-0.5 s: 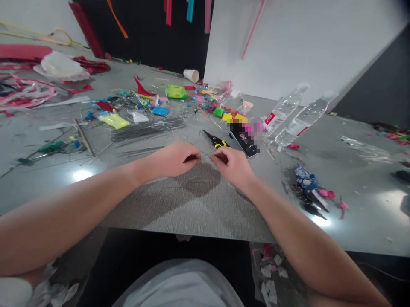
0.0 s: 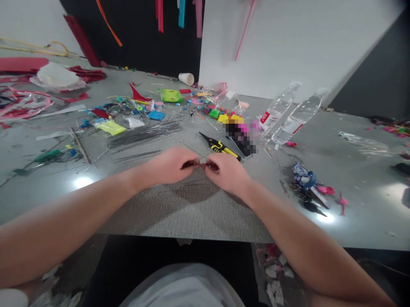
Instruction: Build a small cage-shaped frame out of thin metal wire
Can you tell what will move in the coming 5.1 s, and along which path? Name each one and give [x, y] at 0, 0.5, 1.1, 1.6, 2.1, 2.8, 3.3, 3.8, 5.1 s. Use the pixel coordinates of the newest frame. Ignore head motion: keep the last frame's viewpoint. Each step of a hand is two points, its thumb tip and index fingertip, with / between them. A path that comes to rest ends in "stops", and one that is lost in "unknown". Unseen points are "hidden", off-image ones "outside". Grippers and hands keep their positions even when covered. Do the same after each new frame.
small bunch of short thin wires: [202, 165] [201, 165] [203, 160] [193, 151] [194, 154] [189, 156] [195, 153] [178, 127] [180, 134]
left hand: [197, 167]/[196, 171] [195, 167]/[194, 171] [196, 166]/[198, 167] [195, 151]/[192, 153] [197, 154]/[194, 156] [194, 147]/[192, 150] [200, 153]/[198, 155] [179, 122]/[174, 124] [187, 131]/[179, 135]
right hand: [206, 167]/[210, 171] [205, 169]/[206, 173] [210, 160]/[211, 161] [213, 166]/[213, 167] [205, 183]/[205, 185] [211, 162]/[213, 165] [200, 158]/[201, 160] [197, 193]/[186, 189] [178, 197]/[172, 182]

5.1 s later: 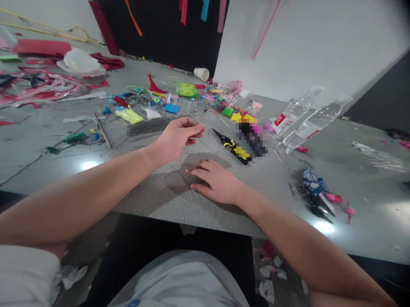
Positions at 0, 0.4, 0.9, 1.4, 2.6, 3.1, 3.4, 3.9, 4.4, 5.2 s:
small bunch of short thin wires: [199, 128] [199, 128] [204, 131] [198, 126] [200, 124] [183, 110] [188, 116] [195, 123] [199, 130] [203, 133]
left hand: [206, 126]/[197, 129] [206, 128]/[198, 130] [209, 134]/[204, 135] [204, 126]/[198, 128] [203, 127]/[199, 128] [187, 110]/[182, 112] [195, 118]/[190, 119] [199, 125]/[193, 125] [201, 133]/[198, 132] [206, 138]/[203, 139]
right hand: [192, 188]/[186, 173] [202, 196]/[203, 194] [224, 242]/[234, 205] [239, 234]/[235, 229] [201, 126]/[210, 131] [192, 153]/[192, 153] [196, 149]/[196, 150] [195, 141]/[196, 131] [198, 140]/[196, 119] [199, 125]/[204, 127]

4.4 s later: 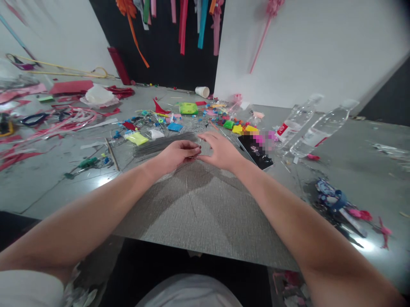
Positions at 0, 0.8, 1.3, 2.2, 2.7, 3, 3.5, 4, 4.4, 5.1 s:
small bunch of short thin wires: [199, 148] [203, 150] [210, 142] [207, 146] [209, 145] [207, 145] [206, 146] [207, 148] [207, 147] [204, 150]
left hand: [201, 150]/[198, 149] [206, 155]/[203, 155] [206, 163]/[203, 162] [207, 159]/[205, 159] [207, 159]/[205, 158] [207, 160]/[204, 162] [206, 159]/[205, 160] [206, 157]/[204, 159] [206, 156]/[206, 157] [207, 157]/[203, 159]
right hand: [198, 157]/[195, 138] [198, 143]/[204, 145] [201, 142]/[210, 141] [200, 141]/[210, 140] [203, 136]/[212, 137] [202, 139]/[208, 139] [200, 142]/[207, 140] [203, 141]/[210, 124] [204, 141]/[206, 129] [202, 147]/[203, 135]

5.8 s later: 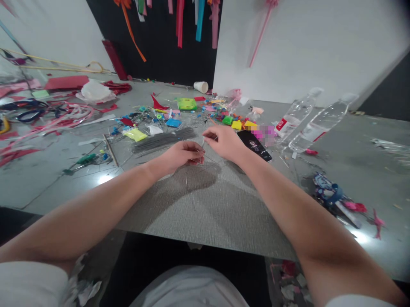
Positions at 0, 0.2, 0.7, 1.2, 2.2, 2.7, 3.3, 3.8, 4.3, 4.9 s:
small bunch of short thin wires: [203, 146] [203, 147] [202, 148] [201, 148] [195, 145] [195, 147] [201, 147] [200, 148] [201, 148] [202, 143]
left hand: [205, 154]/[203, 155] [205, 154]/[203, 154] [206, 154]/[203, 157] [204, 154]/[202, 153] [196, 142]/[191, 141] [197, 143]/[193, 142] [204, 152]/[201, 153] [204, 152]/[199, 153] [203, 151]/[201, 152] [203, 149]/[203, 144]
right hand: [206, 139]/[202, 139] [205, 140]/[201, 138] [204, 141]/[202, 141] [202, 143]/[201, 141] [199, 149]/[191, 140] [196, 156]/[189, 140] [200, 143]/[203, 144] [200, 145]/[203, 146] [201, 146]/[203, 148] [227, 166]/[228, 159]

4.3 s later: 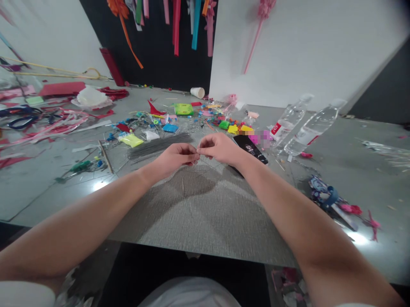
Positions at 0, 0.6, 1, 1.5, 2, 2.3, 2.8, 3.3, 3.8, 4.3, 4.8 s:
yellow and black pliers: hidden [223, 157] [229, 158] [232, 156] [234, 160] [233, 161] [220, 169] [219, 170] [230, 162] stops
small bunch of short thin wires: [198, 153] [198, 148] [198, 144] [199, 146] [197, 152] [198, 152] [206, 164] [208, 168] [204, 161] stops
left hand: [200, 156]/[198, 157] [200, 154]/[200, 149] [199, 153]/[200, 146] [201, 154]/[201, 147] [201, 153]/[200, 148] [202, 154]/[200, 149] [211, 166]/[206, 162] [215, 171]/[211, 166] [206, 164]/[207, 158] stops
right hand: [197, 151]/[200, 153] [224, 170]/[225, 164] [229, 163]/[233, 165] [230, 168]/[236, 178] [227, 167]/[227, 166] [227, 166]/[221, 161] [209, 184]/[217, 172] [210, 183]/[215, 173] [230, 170]/[234, 164] [232, 171]/[236, 168] [236, 170]/[239, 169]

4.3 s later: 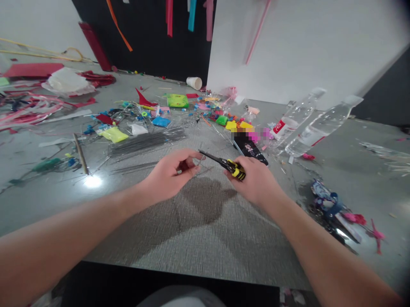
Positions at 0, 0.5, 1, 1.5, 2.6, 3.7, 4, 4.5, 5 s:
yellow and black pliers: [228, 165] [228, 165] [230, 165] [230, 167] [239, 173] stops
small bunch of short thin wires: [197, 164] [197, 165] [200, 167] [191, 154] [210, 189] [195, 167] [198, 171] [199, 169] [200, 169]
left hand: [199, 169]/[203, 160] [200, 170]/[203, 161] [202, 171]/[207, 169] [196, 159]/[197, 155] [201, 198]/[213, 201] [201, 170]/[198, 172] [204, 176]/[198, 175] stops
right hand: [229, 174]/[233, 172] [233, 174]/[236, 173] [235, 172]/[236, 169] [227, 173]/[240, 174] [210, 174]/[211, 176] [211, 175]/[212, 177] [199, 183]/[206, 193] [201, 181]/[206, 189] [199, 182]/[201, 189]

